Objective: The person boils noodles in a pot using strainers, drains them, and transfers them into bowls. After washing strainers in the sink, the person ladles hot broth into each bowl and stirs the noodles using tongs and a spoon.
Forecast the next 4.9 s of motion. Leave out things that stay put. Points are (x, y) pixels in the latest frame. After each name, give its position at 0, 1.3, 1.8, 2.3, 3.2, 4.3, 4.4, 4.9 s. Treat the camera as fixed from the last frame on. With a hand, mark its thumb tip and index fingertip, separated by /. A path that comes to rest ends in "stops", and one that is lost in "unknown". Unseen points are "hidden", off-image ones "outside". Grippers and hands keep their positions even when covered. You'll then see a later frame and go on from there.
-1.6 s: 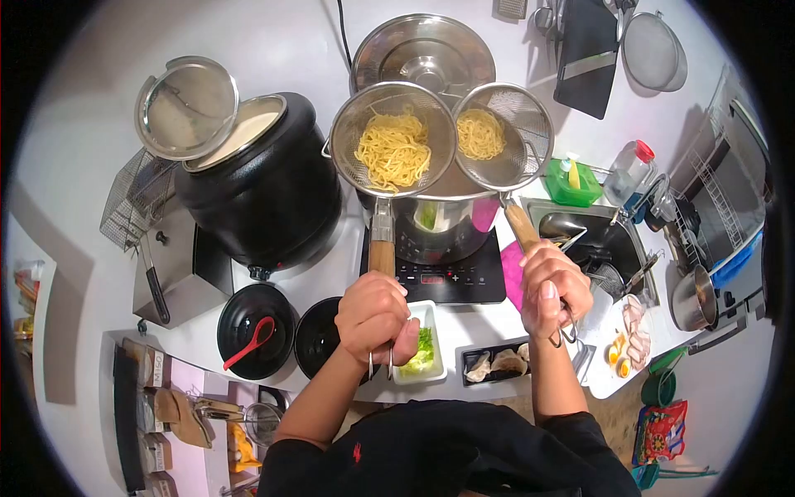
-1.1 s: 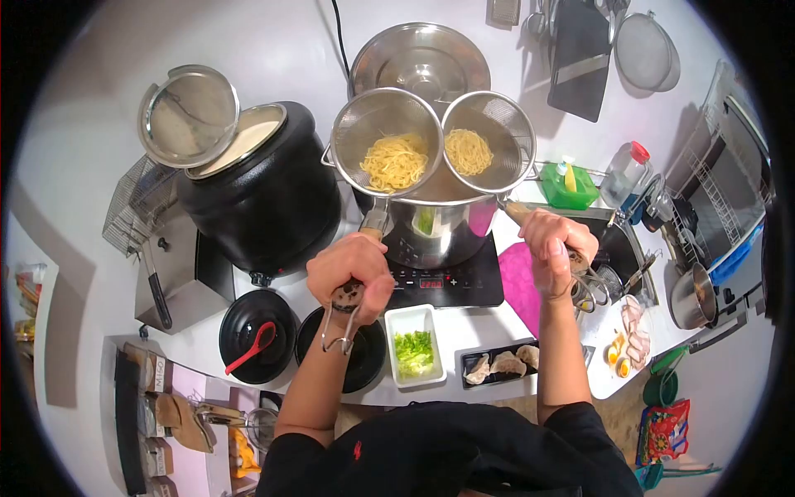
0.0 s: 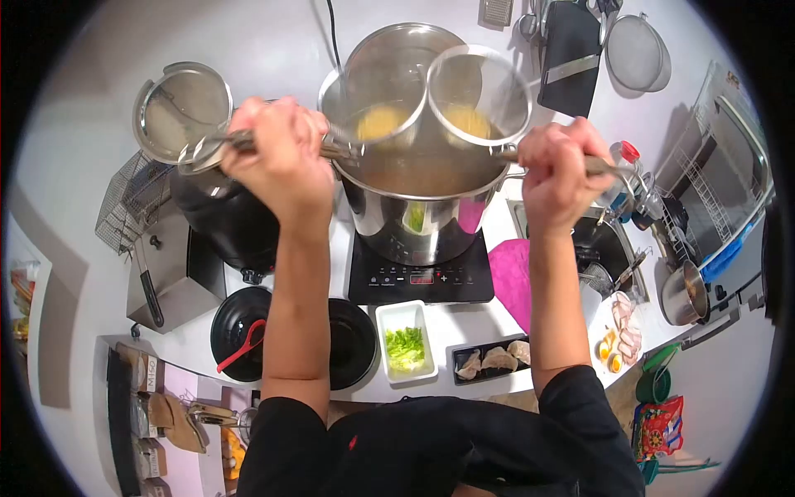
wooden-handled noodle strainer basket: (376, 107) (373, 89) (382, 105) (365, 114) (379, 145) (202, 320) (209, 335) (217, 339)
wooden-handled noodle strainer basket: (478, 99) (478, 97) (480, 113) (493, 111) (486, 137) (392, 168) (373, 185) (324, 295)
portion of yellow noodles: (379, 123) (388, 82) (408, 117) (386, 126) (388, 154) (207, 310) (203, 333) (209, 337)
portion of yellow noodles: (465, 123) (459, 99) (458, 131) (474, 132) (462, 159) (382, 182) (373, 187) (334, 293)
left hand: (288, 97)/(281, 137) (270, 95)/(265, 136) (264, 105)/(262, 137) (243, 148)/(247, 188) (317, 276)/(309, 292) (206, 455)/(204, 471) (242, 423)/(236, 444) (290, 420)/(280, 420)
right hand: (549, 126)/(552, 159) (554, 119)/(557, 152) (567, 123)/(571, 152) (590, 161)/(593, 191) (586, 215)/(585, 233) (519, 349)/(539, 345) (476, 376)/(503, 378) (389, 431)/(386, 423)

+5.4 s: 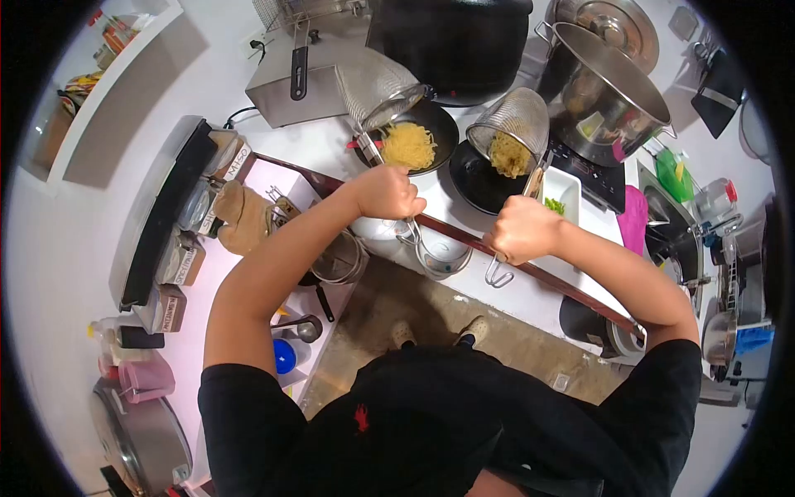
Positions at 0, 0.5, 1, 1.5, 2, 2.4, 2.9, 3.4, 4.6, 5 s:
wooden-handled noodle strainer basket: (376, 92) (345, 81) (294, 246) (296, 255) (358, 247) (383, 246) (339, 248) (335, 250) hidden hidden
wooden-handled noodle strainer basket: (512, 130) (524, 114) (350, 145) (312, 248) (369, 245) (389, 243) (339, 248) (335, 250) hidden hidden
portion of yellow noodles: (509, 153) (491, 181) stops
left hand: (406, 206)/(398, 202) (361, 214)/(349, 212) (216, 193)/(208, 210) (267, 209)/(262, 223) (272, 209)/(293, 173) (325, 262)/(324, 264) (262, 301)/(268, 292) (332, 273)/(325, 256) (648, 215)/(651, 207) (639, 231)/(642, 225)
right hand: (507, 249)/(511, 242) (489, 247)/(491, 242) (384, 51)/(389, 85) (268, 223)/(276, 228) (294, 245)/(293, 196) (323, 217)/(326, 198) (283, 237)/(296, 204) (466, 236)/(456, 219) unknown

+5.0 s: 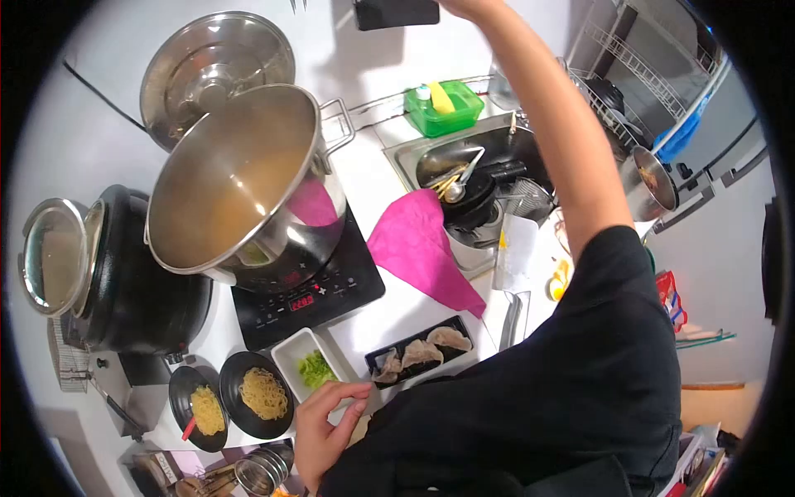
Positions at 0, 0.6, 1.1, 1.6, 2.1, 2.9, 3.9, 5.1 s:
long-handled fine mesh skimmer: hidden hidden hidden hidden hidden (560, 152) (545, 163) (519, 165)
yellow and green sponge: (441, 98) (441, 98) (441, 98) (441, 98) (441, 98) (483, 72) (524, 158) (489, 165)
left hand: (364, 404)/(365, 387) (419, 409)/(428, 397) (493, 375)/(499, 365) (594, 276)/(595, 265) (528, 154)/(523, 151) (484, 79)/(475, 70) (529, 163)/(511, 144) (492, 140)/(488, 152)
right hand: outside (548, 283)/(534, 281) (552, 204)/(547, 200) (513, 199)/(509, 199) (540, 194)/(539, 192) (618, 186)/(609, 178) (576, 198)/(567, 198) (568, 189)/(566, 195)

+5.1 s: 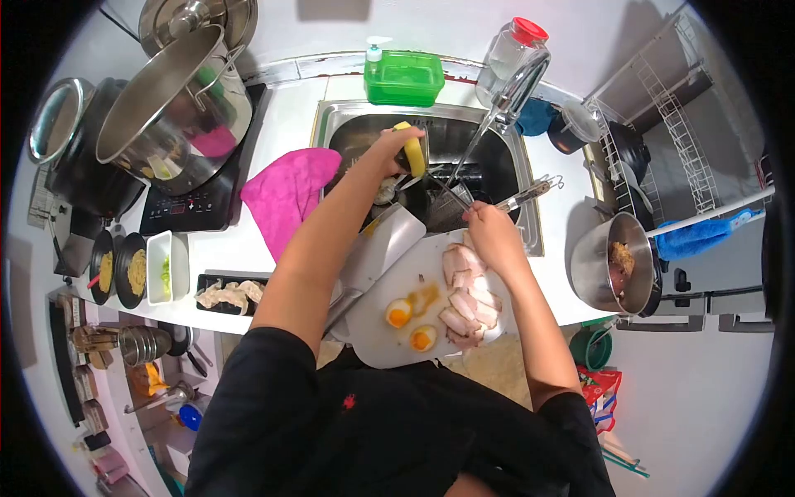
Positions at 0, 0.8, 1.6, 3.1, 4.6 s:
long-handled fine mesh skimmer: (416, 154) (446, 173) (450, 173) (469, 147) (462, 172)
yellow and green sponge: (411, 149) (445, 156) (440, 159) (449, 173) (407, 68)
left hand: (418, 122)/(419, 136) (441, 162)/(440, 142) (432, 170)/(443, 164) (449, 173)/(445, 165) (465, 162)/(470, 162)
right hand: (471, 208)/(473, 216) (457, 226)/(450, 214) (476, 240)/(465, 229) (483, 209)/(477, 202) (483, 126)/(475, 133)

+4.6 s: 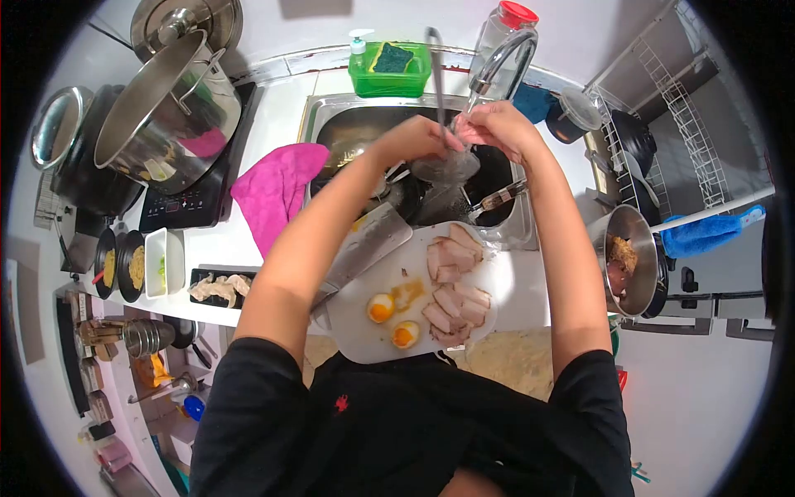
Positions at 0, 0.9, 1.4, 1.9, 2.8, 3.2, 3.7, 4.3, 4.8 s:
long-handled fine mesh skimmer: (446, 163) (393, 66) (409, 155) (488, 447) (721, 286) (711, 345) (717, 331) (740, 340) (690, 420)
blue hand towel: (703, 234) (703, 234) (703, 234) (703, 234) (716, 280) (709, 272) (725, 266) (741, 271) (721, 259)
left hand: (448, 151)/(454, 152) (372, 39)/(385, 33) (372, 139)/(378, 135) (469, 441)/(466, 442) (719, 310)/(718, 300) (707, 347)/(710, 345) (720, 324)/(720, 325) (742, 333)/(745, 334) (677, 425)/(675, 427)
right hand: (465, 113)/(457, 121) (469, 146)/(469, 121) (483, 175)/(487, 148) (713, 291)/(718, 279) (716, 313)/(717, 287) (712, 286)/(720, 266) (727, 293)/(730, 275) (742, 289)/(741, 277) (712, 274)/(708, 262)

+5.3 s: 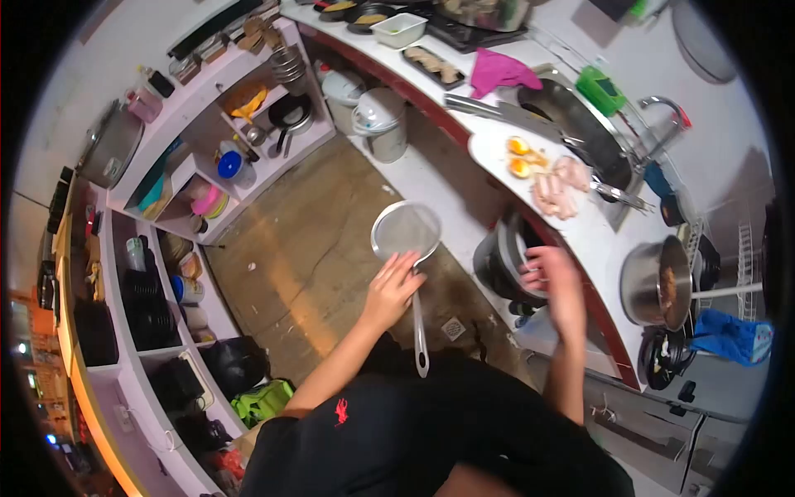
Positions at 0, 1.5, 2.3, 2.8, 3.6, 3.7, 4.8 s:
long-handled fine mesh skimmer: (406, 232) (305, 35) (308, 8) outside outside stops
long steel ladle: hidden (245, 112) (212, 95) outside outside outside outside
left hand: (413, 283)/(420, 278) (243, 105)/(236, 111) (213, 86)/(215, 93) outside outside outside outside
right hand: (550, 254)/(533, 253) (304, 50)/(297, 56) (312, 19)/(310, 25) (332, 3)/(329, 6) outside outside outside

